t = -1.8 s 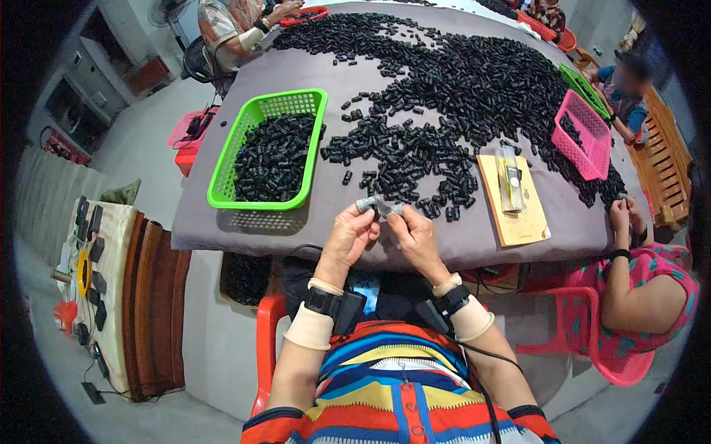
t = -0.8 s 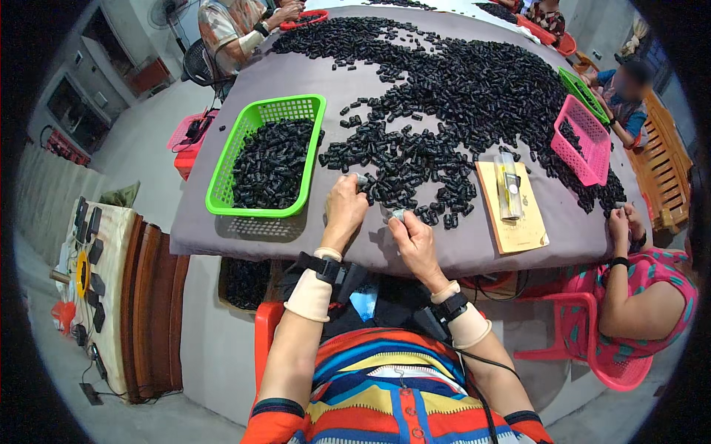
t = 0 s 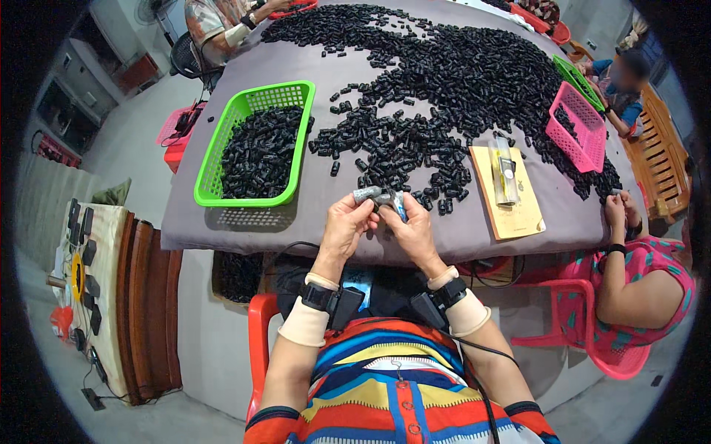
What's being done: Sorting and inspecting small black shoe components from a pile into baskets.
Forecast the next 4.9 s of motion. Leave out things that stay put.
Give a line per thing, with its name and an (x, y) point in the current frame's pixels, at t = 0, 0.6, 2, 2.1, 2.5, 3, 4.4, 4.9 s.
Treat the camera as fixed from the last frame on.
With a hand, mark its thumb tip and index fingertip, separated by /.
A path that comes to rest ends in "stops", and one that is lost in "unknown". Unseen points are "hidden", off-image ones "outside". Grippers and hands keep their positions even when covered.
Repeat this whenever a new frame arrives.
small metal trimming blade: (399, 204) (399, 206) (394, 212) (394, 212) (390, 212) (375, 202) (363, 207) (362, 208)
small black shoe component: (382, 199) (378, 203) (379, 211) (378, 211) (375, 207) (366, 204) stops

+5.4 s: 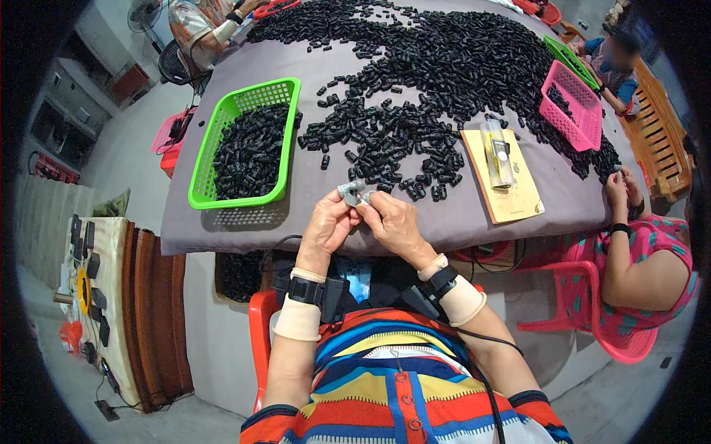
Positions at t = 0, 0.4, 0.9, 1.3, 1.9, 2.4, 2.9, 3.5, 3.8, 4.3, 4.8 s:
small metal trimming blade: (352, 199) (354, 200) (354, 201) (354, 201) (354, 202) (353, 198) (378, 191) (374, 192) (394, 193) (397, 193) (382, 185)
small black shoe component: (325, 162) (325, 162) (325, 162) (325, 162) (325, 162) (325, 162) (325, 162) (325, 162) (351, 176) (379, 190) (352, 193)
left hand: (352, 195)/(359, 186) (351, 195)/(358, 184) (353, 195)/(359, 186) (352, 194)/(359, 185) (351, 197)/(359, 188) (352, 196)/(359, 188) (298, 164)/(299, 153) (325, 165)/(318, 157) (347, 183)/(345, 175) (371, 200)/(370, 192) (347, 190)/(350, 180)
right hand: (363, 206)/(373, 209) (364, 206)/(374, 209) (365, 208)/(375, 209) (366, 207)/(375, 210) (365, 209)/(375, 211) (364, 205)/(374, 208) (376, 197)/(387, 206) (375, 199)/(384, 206) (380, 192)/(387, 199) stops

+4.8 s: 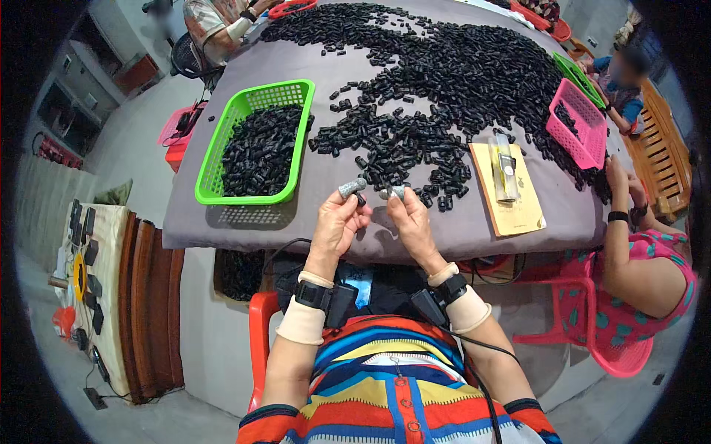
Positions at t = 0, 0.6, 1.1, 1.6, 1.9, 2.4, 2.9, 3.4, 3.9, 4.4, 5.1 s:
small metal trimming blade: (390, 192) (367, 205) (363, 207) (362, 204) (378, 196) (374, 194) (366, 208) stops
right hand: (387, 199)/(392, 207) (375, 213)/(383, 215) (373, 214)/(382, 216) (371, 212)/(380, 215) (382, 203)/(390, 212) (382, 203)/(388, 210) (374, 214)/(385, 218) stops

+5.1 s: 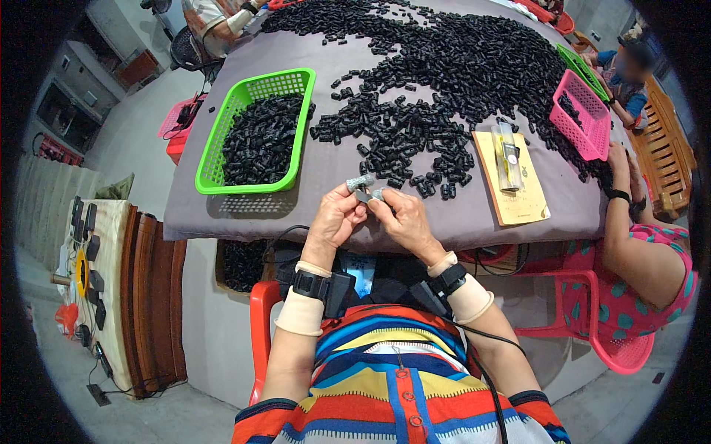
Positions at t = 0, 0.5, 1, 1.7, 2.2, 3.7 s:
small metal trimming blade: (363, 195) (363, 195) (363, 196) (362, 194) (391, 185) (403, 189)
small black shoe component: (363, 168) (363, 168) (363, 168) (363, 168) (363, 168) (386, 181)
left hand: (360, 191)/(367, 179) (359, 190)/(366, 180) (359, 191)/(367, 180) (360, 190)/(367, 180) (318, 152)/(320, 141) (379, 187)/(386, 180)
right hand: (372, 203)/(384, 206) (373, 203)/(385, 206) (373, 203)/(384, 206) (372, 202)/(382, 204) (389, 191)/(396, 201) (385, 189)/(391, 191)

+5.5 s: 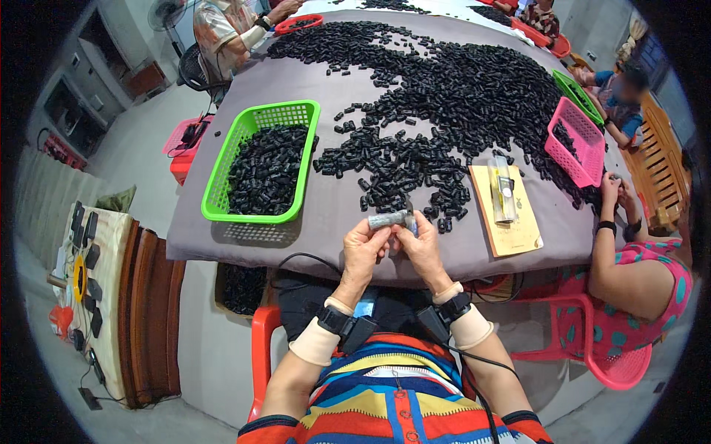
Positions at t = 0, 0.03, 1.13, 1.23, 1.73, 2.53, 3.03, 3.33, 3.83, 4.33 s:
small metal trimming blade: (411, 221) (411, 221) (412, 223) (411, 223) (409, 223) (370, 229) (367, 229) (375, 226) (379, 220) (368, 231)
small black shoe component: hidden hidden (372, 177) (371, 178) (369, 216) (364, 224) stops
left hand: (386, 227)/(390, 223) (387, 227)/(391, 223) (373, 181)/(361, 175) (371, 183)/(360, 176) (372, 219)/(370, 210) (360, 222)/(366, 212) stops
right hand: (398, 227)/(397, 225) (398, 227)/(397, 225) (398, 225)/(398, 224) (396, 226)/(396, 225) (394, 224)/(395, 226) (380, 237)/(390, 242) (378, 237)/(386, 241) (382, 232)/(391, 240) (386, 229)/(394, 239) (377, 239)/(387, 242)

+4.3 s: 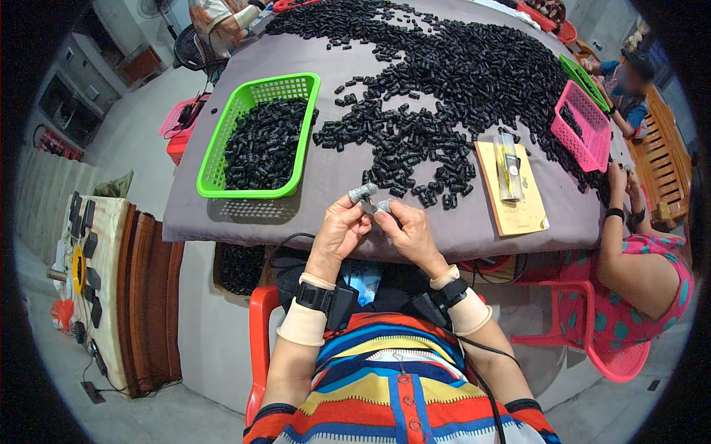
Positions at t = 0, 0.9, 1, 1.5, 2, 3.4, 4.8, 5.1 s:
small metal trimming blade: (369, 206) (366, 206) (366, 206) (364, 205) (365, 206) (364, 203) (397, 193) (392, 195)
small black shoe component: (366, 176) (366, 176) (366, 176) (366, 176) (366, 176) (366, 176) (371, 191) (382, 199)
left hand: (362, 202)/(368, 188) (362, 201)/(369, 191) (362, 200)/(369, 191) (364, 201)/(371, 193) (363, 202)/(371, 191) (362, 200)/(370, 191) (366, 195)/(363, 188) (378, 207)/(379, 198)
right hand: (379, 215)/(389, 218) (378, 213)/(386, 216) (377, 213)/(386, 217) (377, 211)/(383, 215) (376, 214)/(388, 220) (374, 210)/(383, 214) (396, 197)/(396, 210) (395, 197)/(396, 211)

